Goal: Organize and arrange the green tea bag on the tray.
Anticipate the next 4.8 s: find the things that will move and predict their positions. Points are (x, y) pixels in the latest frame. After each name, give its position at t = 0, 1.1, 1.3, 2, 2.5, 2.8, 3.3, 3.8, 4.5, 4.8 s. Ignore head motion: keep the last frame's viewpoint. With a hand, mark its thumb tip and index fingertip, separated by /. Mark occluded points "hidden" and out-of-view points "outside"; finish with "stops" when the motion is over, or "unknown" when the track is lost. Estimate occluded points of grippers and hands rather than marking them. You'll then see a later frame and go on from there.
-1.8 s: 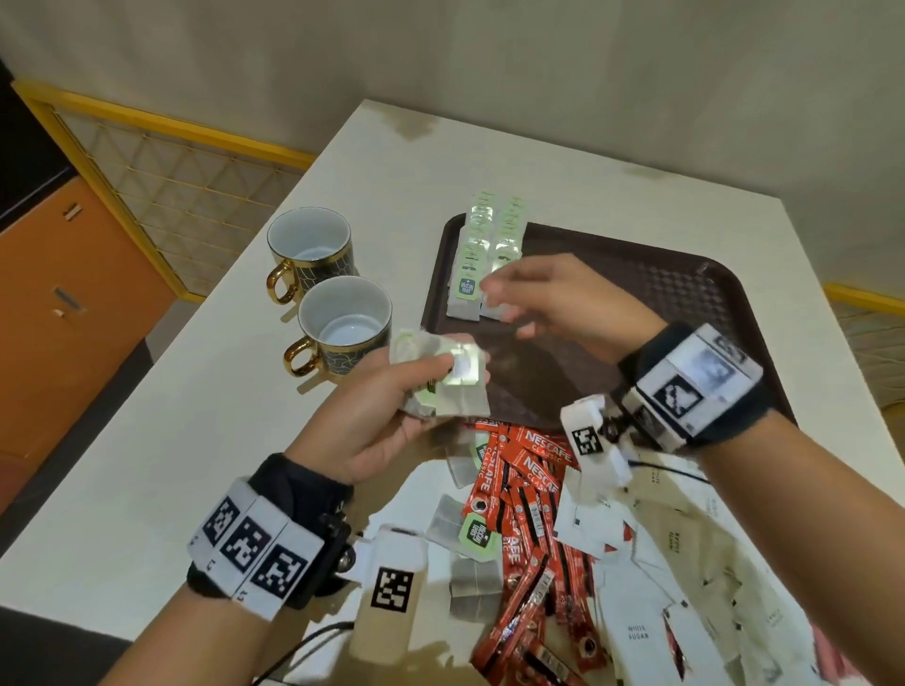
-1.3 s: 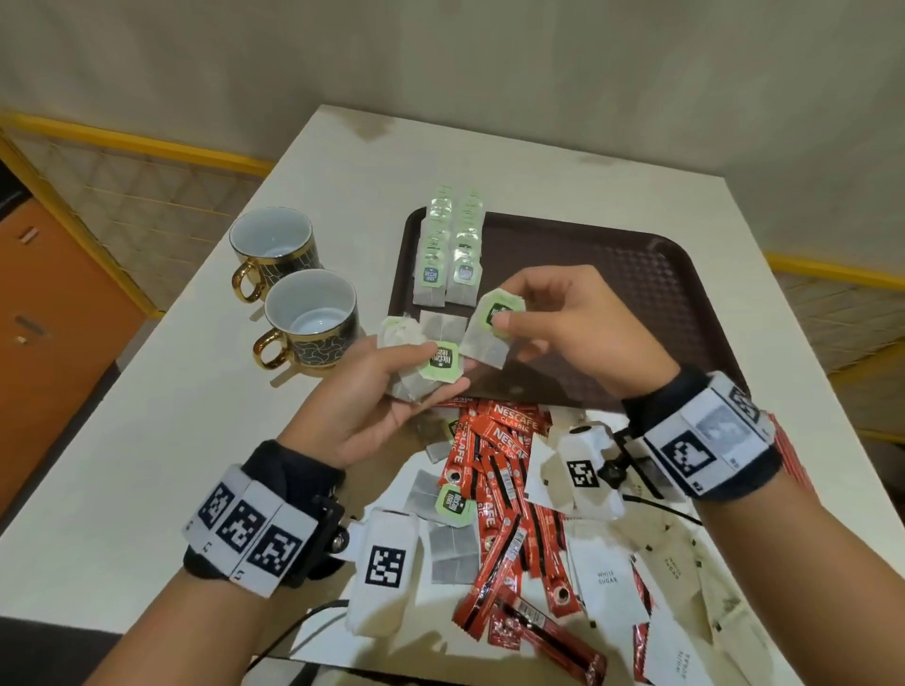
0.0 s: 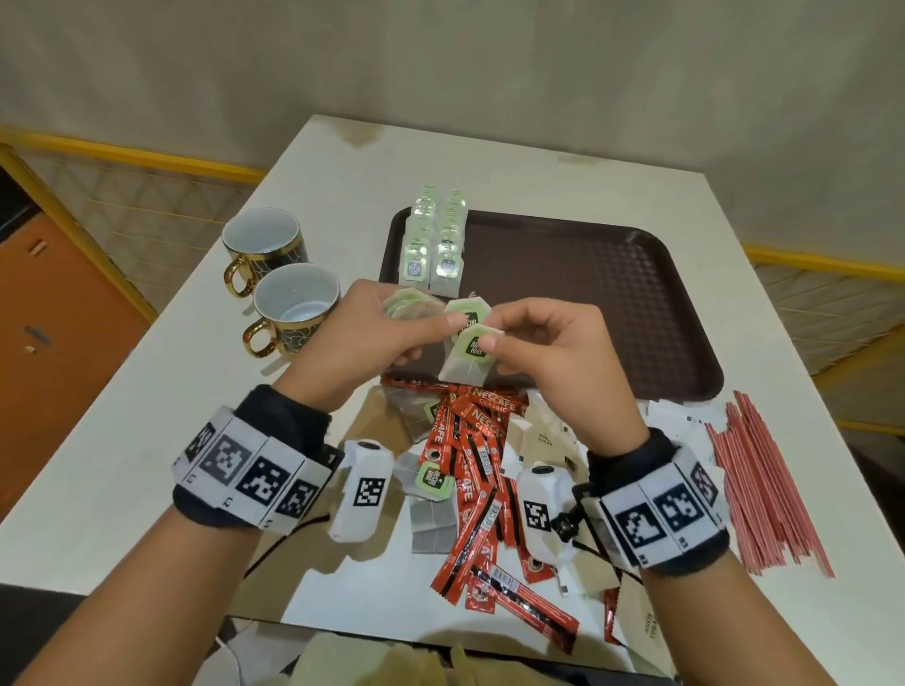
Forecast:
small bunch of green tea bags: (414, 304) (348, 335) (343, 344) (348, 345) (343, 342) (334, 352) (330, 353) (383, 340) (385, 350) (391, 341)
green-tagged tea bag: (470, 355) (457, 297) (452, 283) (454, 267) (405, 289) (409, 280) (408, 292) (408, 280) stops
green-tagged tea bag: (468, 315) (438, 286) (432, 273) stops
green-tagged tea bag: hidden hidden hidden hidden hidden hidden hidden hidden (489, 315) (443, 337)
left hand: (465, 311)/(454, 327) (387, 332)/(390, 321) (382, 342)/(385, 333) (385, 340)/(389, 336) (374, 338)/(386, 332) (365, 347)/(378, 343) (367, 348)/(375, 341) (400, 343)/(423, 322) (414, 332)/(422, 335) (418, 320)/(437, 327)
right hand: (485, 336)/(483, 330) (461, 286)/(463, 284) (458, 276)/(459, 270) (462, 257)/(463, 250) (410, 282)/(409, 272) (413, 268)/(411, 257) (410, 283)/(400, 274) (400, 299)/(399, 291) (461, 302)/(481, 316) (438, 318)/(439, 320)

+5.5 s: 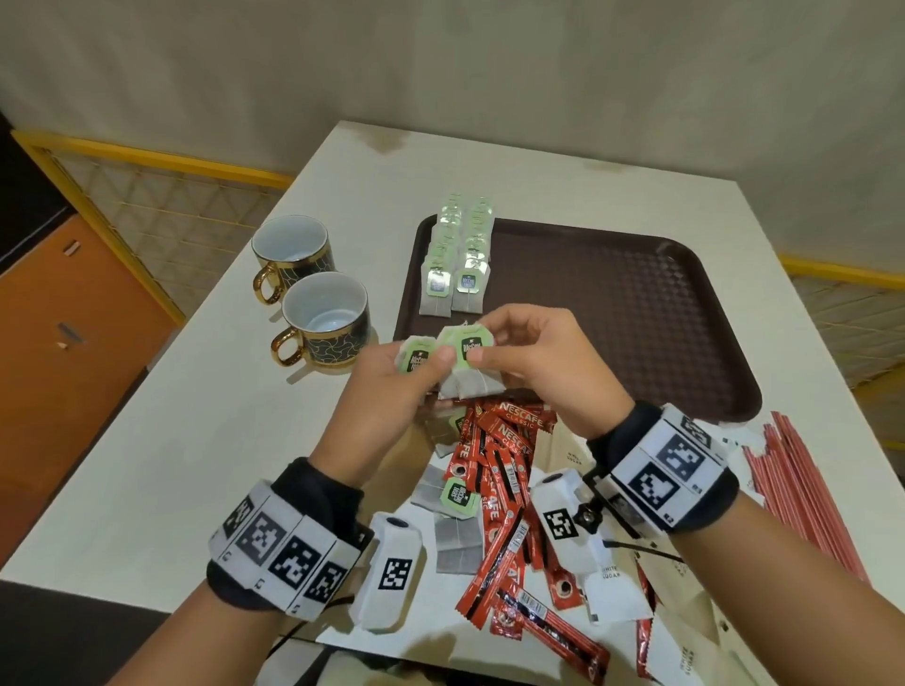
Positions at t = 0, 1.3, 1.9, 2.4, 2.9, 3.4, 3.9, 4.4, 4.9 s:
small bunch of green tea bags: (417, 359) (372, 358) (367, 359) (359, 367) (395, 349) hidden hidden hidden hidden
green-tagged tea bag: (471, 359) (488, 264) (436, 300) stops
green-tagged tea bag: (455, 354) (462, 301) (462, 301) (462, 301) (462, 301) hidden hidden hidden hidden
green-tagged tea bag: (446, 431) (446, 431) (446, 431) (446, 431) (446, 431) (446, 431) (446, 431) (445, 442) (422, 461)
pile of red Nescafe sticks: (501, 470) (501, 470) (501, 470) (501, 470) (501, 470) (501, 470) (501, 470) (509, 476) (505, 446)
left hand: (447, 343)/(465, 350) (395, 341)/(414, 340) (392, 351)/(405, 337) (389, 369)/(394, 342) (419, 366)/(415, 324) (388, 359)/(377, 327) (390, 377)/(396, 358) (457, 523)/(468, 440) (411, 483)/(426, 438)
right hand: (470, 353)/(470, 340) (495, 249)/(496, 254) (445, 294)/(449, 286) (454, 284)/(460, 273) (437, 291)/(452, 289) (471, 303)/(475, 295) (461, 290)/(483, 273) (507, 505)/(476, 451) (454, 540)/(425, 472)

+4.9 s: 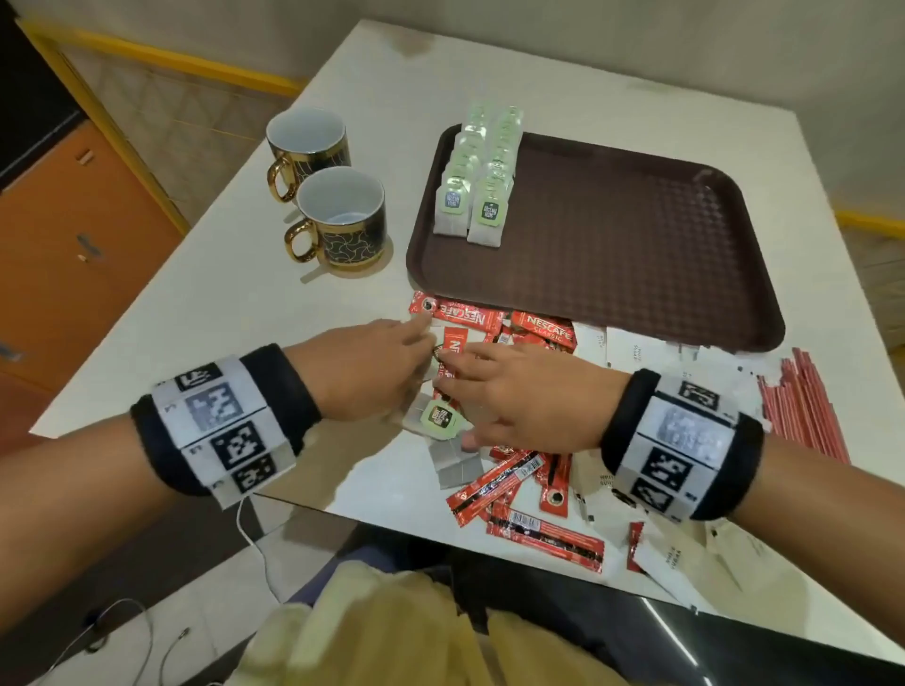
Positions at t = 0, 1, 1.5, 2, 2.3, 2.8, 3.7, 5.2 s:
green-tagged tea bag: (431, 368) (434, 356) (443, 361) (435, 352) (373, 342) (347, 306) (409, 269) hidden
green-tagged tea bag: hidden hidden hidden hidden (408, 327) (414, 320) (439, 288) hidden
green-tagged tea bag: (433, 416) (457, 407) (473, 400) (482, 405) stops
pile of red Nescafe sticks: (516, 347) (518, 408) stops
left hand: (420, 384)/(437, 345) (427, 372)/(419, 305) (443, 394)/(433, 327) (437, 352)/(431, 323) (376, 336)/(389, 302) (350, 309)/(385, 307) (425, 272)/(440, 268) (488, 282)/(493, 327)
right hand: (459, 434)/(434, 374) (451, 426)/(428, 397) (474, 393)/(462, 384) (492, 323)/(453, 324) (435, 330)/(425, 320) (421, 312)/(438, 308) (441, 274)/(434, 267) (463, 328)/(464, 269)

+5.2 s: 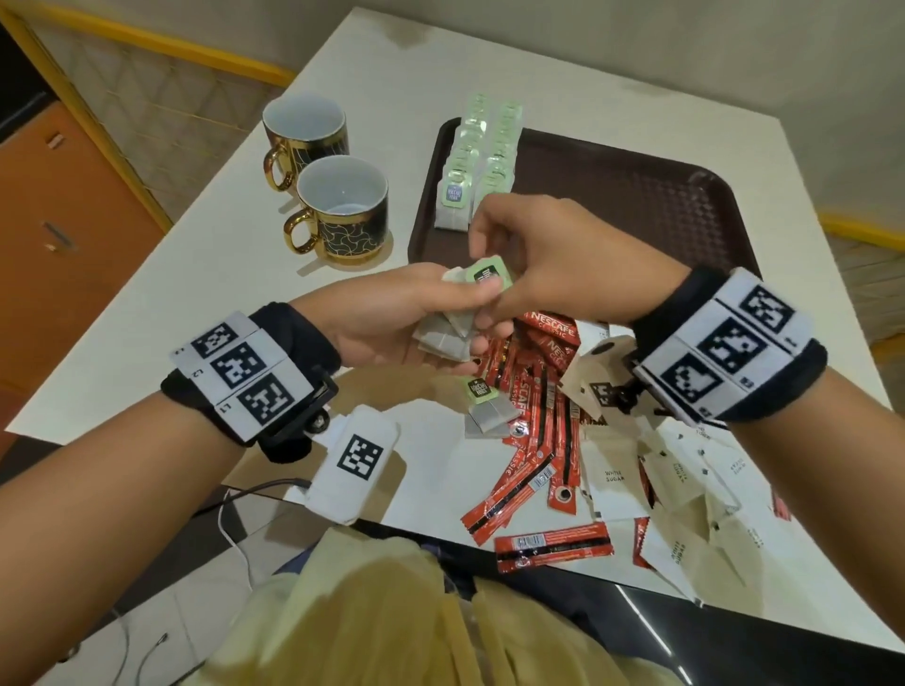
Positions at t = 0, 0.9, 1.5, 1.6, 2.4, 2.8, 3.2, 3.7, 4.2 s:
green-tagged tea bag: (488, 403) (507, 305) hidden hidden hidden hidden hidden hidden hidden
stack of green tea bags: (455, 314) (408, 285) (444, 299) (436, 297) (405, 282) (401, 265) (429, 266) (468, 286) (452, 273)
green-tagged tea bag: hidden hidden hidden hidden hidden hidden hidden (480, 269) (483, 246)
red Nescafe coffee stick: (508, 498) (508, 498) (508, 498) (508, 498) (508, 498) (504, 519) (476, 458) (489, 451) (489, 451)
red Nescafe coffee stick: (553, 546) (553, 546) (553, 546) (553, 546) (553, 546) (535, 549) (492, 478) (506, 487) (506, 487)
pile of red Nescafe sticks: (540, 389) (540, 389) (533, 385) (535, 387) (530, 386) (528, 374) stops
left hand: (504, 275)/(505, 322) (430, 251)/(448, 233) (464, 264)/(479, 241) (457, 261)/(472, 241) (418, 239)/(451, 244) (414, 222)/(446, 221) (439, 228)/(471, 237) (514, 269)/(526, 255) (496, 251)/(487, 256)
right hand: (473, 322)/(475, 262) (507, 298)/(507, 301) (548, 434)/(524, 356) (569, 446)/(536, 371) (579, 430)/(551, 367) (556, 554)/(508, 465) (500, 475)/(480, 437) (506, 246)/(508, 239) (523, 243)/(521, 236)

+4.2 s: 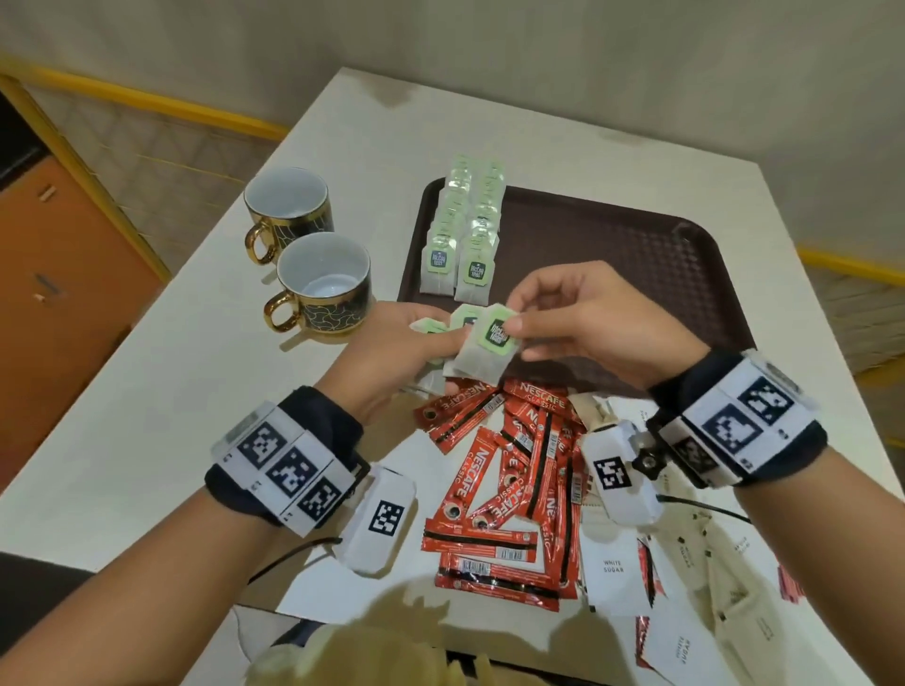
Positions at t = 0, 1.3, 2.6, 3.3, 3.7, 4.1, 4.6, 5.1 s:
stack of green tea bags: (436, 354) (364, 349) (368, 348) (383, 350) (392, 334) (413, 308) (433, 289) (437, 292)
green-tagged tea bag: (489, 344) (477, 293) (433, 287) (427, 285) (427, 285) hidden hidden hidden
green-tagged tea bag: (465, 328) (464, 284) (469, 301) hidden hidden hidden hidden hidden
left hand: (479, 333)/(471, 334) (378, 289)/(404, 299) (382, 340)/(406, 326) (408, 325)/(413, 305) (412, 316)/(420, 305) (438, 337)/(442, 306) (414, 334)/(417, 300) (431, 325)/(419, 289)
right hand: (506, 328)/(504, 319) (483, 283)/(482, 271) (438, 280)/(441, 266) (459, 294)/(466, 282) (468, 288)/(487, 267) (419, 305)/(418, 297) (442, 284)/(451, 273) (500, 200)/(480, 233)

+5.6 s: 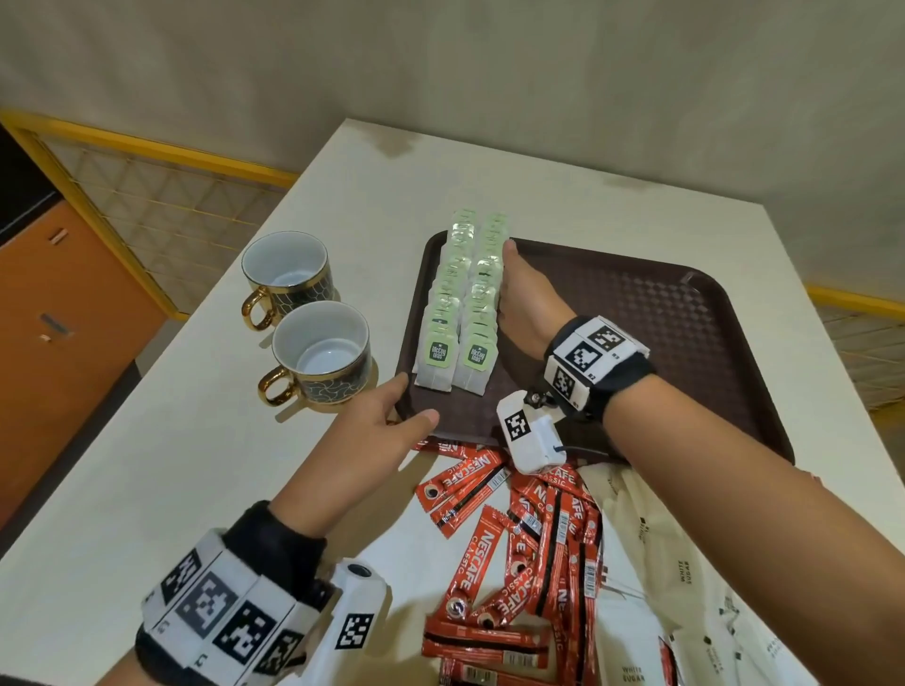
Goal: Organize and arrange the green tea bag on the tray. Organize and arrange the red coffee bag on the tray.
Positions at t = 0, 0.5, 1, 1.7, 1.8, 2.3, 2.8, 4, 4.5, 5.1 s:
left hand: (436, 401)/(414, 356) (437, 406)/(420, 363) (428, 410)/(425, 363) (474, 139)/(494, 153) (468, 137)/(467, 159) (454, 162)/(431, 212) (452, 160)/(431, 224) (473, 126)/(444, 181) (411, 191)/(459, 251) (470, 469)/(470, 449)
right hand: (501, 244)/(471, 265) (530, 185)/(527, 212) (494, 193)/(490, 224) (535, 201)/(514, 237) (533, 198)/(504, 228) (522, 196)/(481, 222) (513, 199)/(481, 224) (476, 299)/(477, 297) (457, 349)/(458, 345) (472, 330)/(461, 332)

